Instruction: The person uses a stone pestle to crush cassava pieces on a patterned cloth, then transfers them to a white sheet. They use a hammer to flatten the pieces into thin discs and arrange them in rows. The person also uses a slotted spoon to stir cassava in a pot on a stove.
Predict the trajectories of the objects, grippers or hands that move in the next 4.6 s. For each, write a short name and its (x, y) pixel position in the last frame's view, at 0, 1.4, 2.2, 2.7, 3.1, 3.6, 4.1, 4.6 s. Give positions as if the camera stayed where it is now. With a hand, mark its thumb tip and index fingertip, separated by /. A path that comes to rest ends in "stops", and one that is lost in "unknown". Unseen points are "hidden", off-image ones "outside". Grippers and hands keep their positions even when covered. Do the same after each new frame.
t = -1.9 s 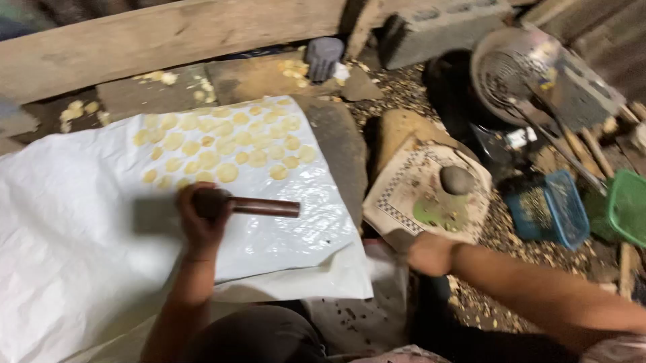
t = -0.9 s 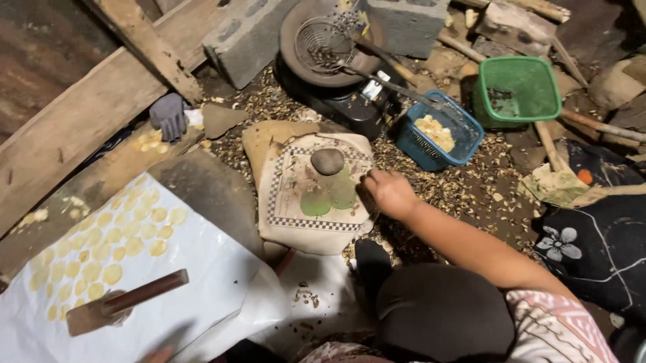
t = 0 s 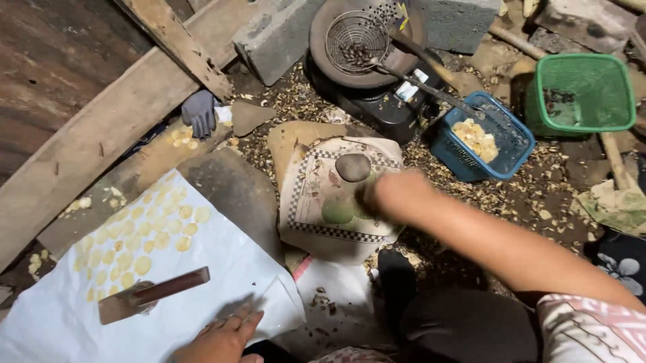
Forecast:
wire strainer with metal handle: (356, 43) (356, 45) (347, 58) (312, 174) (456, 52) outside (605, 166) (605, 166)
slotted spoon with wooden handle: (384, 15) (384, 15) (384, 15) (384, 15) (384, 15) (384, 15) (373, 17) outside
left hand: (259, 359)/(257, 313) (245, 337)/(255, 311) (322, 197)/(327, 199) (345, 199)/(297, 176) (345, 197)/(329, 176) (340, 205)/(320, 176) stops
right hand: (377, 188)/(385, 185) (413, 98)/(423, 106) (437, 138)/(427, 125) (443, 209)/(419, 185) (485, 165)/(486, 137) (551, 194)/(560, 193) (463, 73)/(468, 75) (455, 70)/(452, 51)

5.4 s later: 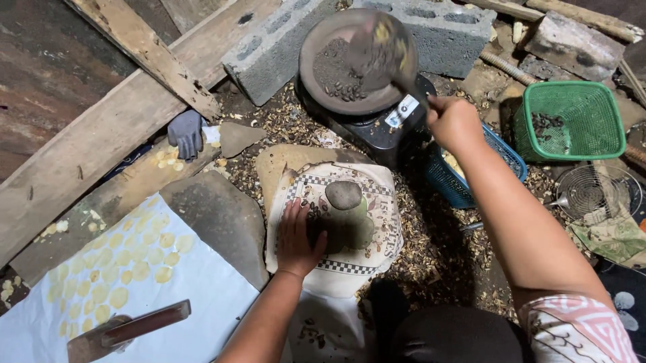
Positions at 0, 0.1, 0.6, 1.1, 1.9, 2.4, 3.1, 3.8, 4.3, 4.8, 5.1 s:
round grey stone pestle: (343, 195) (343, 195) (343, 195) (336, 195) (344, 213) (347, 206) (343, 199) (331, 202) (343, 205) (331, 201) (341, 192)
slotted spoon with wooden handle: (382, 48) (368, 66) (344, 38) (357, 67) stops
left hand: (326, 233)/(308, 206) (325, 233)/(308, 206) (325, 232)/(308, 205) (321, 220)/(307, 202) (322, 215)/(316, 205) (331, 213)/(328, 210) (311, 211)/(312, 206) (320, 231)/(308, 226) (321, 205)/(321, 201) (322, 231)/(315, 227) (320, 227)/(322, 224)
right hand: (430, 117)/(426, 104) (416, 123)/(413, 115) (418, 131)/(415, 107) (344, 202)/(336, 179) (345, 224)/(339, 204) (346, 217)/(348, 198) (339, 210)/(343, 192) (329, 210)/(328, 190) (343, 215)/(343, 194) (330, 207)/(328, 188) (340, 202)/(345, 187)

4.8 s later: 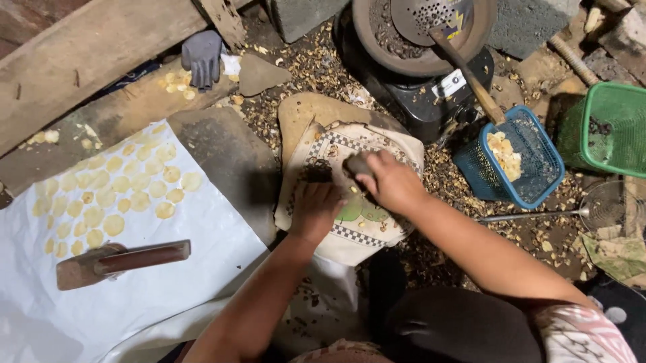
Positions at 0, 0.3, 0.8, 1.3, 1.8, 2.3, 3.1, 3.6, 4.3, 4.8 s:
round grey stone pestle: (358, 165) (369, 158) (390, 161) (372, 163) (377, 156) (375, 165) (368, 179) (373, 181) (393, 165) (387, 165)
left hand: (345, 197)/(338, 191) (344, 192)/(348, 189) (362, 175)/(366, 154) (336, 188)/(331, 171) (339, 177)/(334, 174) (347, 205)/(349, 198) (329, 177)/(329, 175) (332, 175)/(329, 174) (354, 206)/(347, 182) (352, 215)/(337, 187)
right hand: (360, 173)/(361, 151) (368, 169)/(376, 153) (387, 175)/(397, 155) (374, 176)/(378, 155) (377, 168)/(385, 151) (375, 172)/(379, 155) (371, 192)/(374, 170) (382, 194)/(378, 174) (392, 179)/(400, 155) (388, 172)/(392, 155)

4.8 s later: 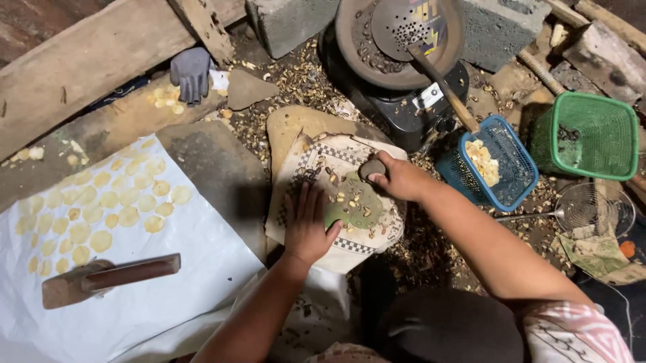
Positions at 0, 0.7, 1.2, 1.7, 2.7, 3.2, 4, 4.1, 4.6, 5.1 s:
round grey stone pestle: (372, 170) (368, 171) (345, 154) (351, 148) (374, 166) (350, 170) (383, 156) (384, 158) (389, 167) (389, 167)
left hand: (341, 220)/(326, 193) (339, 162)/(340, 159) (333, 213)/(324, 192) (326, 212)/(323, 199) (346, 173)/(344, 165) (343, 224)/(328, 192) (340, 220)/(330, 192) (340, 219)/(330, 192) (337, 219)/(329, 190) (332, 212)/(327, 190)
right hand: (374, 177)/(377, 161) (370, 186)/(372, 164) (348, 168)/(351, 148) (352, 156)/(361, 142) (377, 179)/(383, 159) (354, 182)/(356, 160) (377, 179)/(373, 154) (368, 181)/(364, 168) (347, 177)/(351, 178) (361, 190)/(359, 182)

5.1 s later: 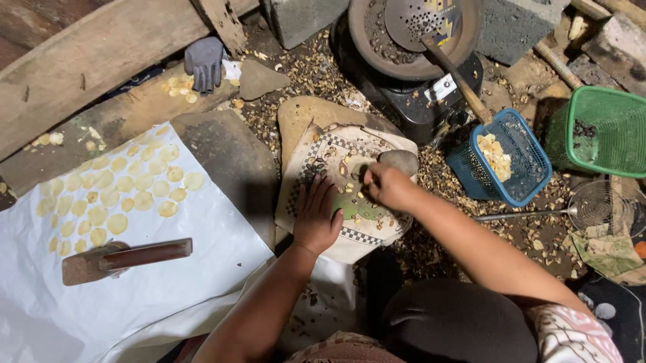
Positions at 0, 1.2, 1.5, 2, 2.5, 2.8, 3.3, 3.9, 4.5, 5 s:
handful of pale yellow cassava pieces: hidden hidden hidden (315, 212) (306, 207) (301, 210) (305, 211) (286, 219) (300, 238) (317, 232)
left hand: (340, 209)/(335, 187) (335, 193)/(328, 201) (331, 194)/(325, 206) (309, 191)/(323, 197) (304, 190)/(311, 190) (298, 188)/(308, 193) (298, 191)/(309, 194) (284, 200)/(292, 206) (299, 215)/(307, 223) (310, 216)/(321, 219)
right hand: (370, 188)/(368, 180) (344, 164)/(344, 157) (341, 175)/(340, 168) (322, 202)/(313, 190) (345, 200)/(346, 190) (370, 195)/(370, 185) (376, 197)/(368, 180) (352, 228)/(349, 227) (354, 204)/(347, 206) (320, 219)/(314, 216)

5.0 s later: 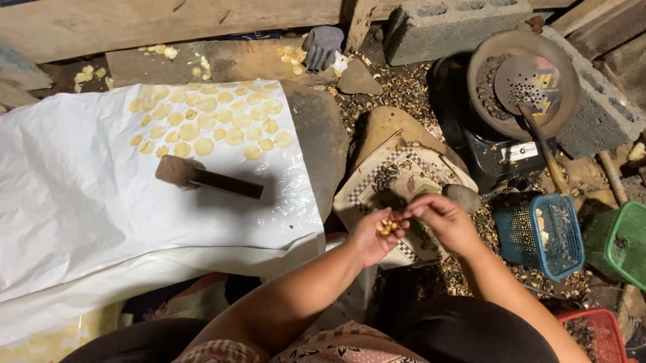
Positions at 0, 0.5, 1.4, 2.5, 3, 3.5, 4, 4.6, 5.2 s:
hammer with brown handle: (205, 178) (205, 178) (211, 179) (285, 189) (269, 125) (254, 133) (252, 142) (238, 138) (229, 143)
left hand: (386, 210)/(395, 217) (371, 202)/(377, 202) (221, 218)/(239, 199) (196, 168)/(195, 161) (232, 157)/(233, 152) (191, 170)/(186, 162) (183, 172)/(183, 166) (202, 170)/(199, 166) (171, 175)/(173, 167)
right hand: (409, 214)/(404, 210) (407, 208)/(396, 216) (239, 222)/(234, 212) (265, 198)/(280, 189) (238, 146)/(234, 148) (226, 146)/(248, 137) (225, 153)/(247, 151) (206, 153)/(231, 150) (198, 157)/(222, 149)

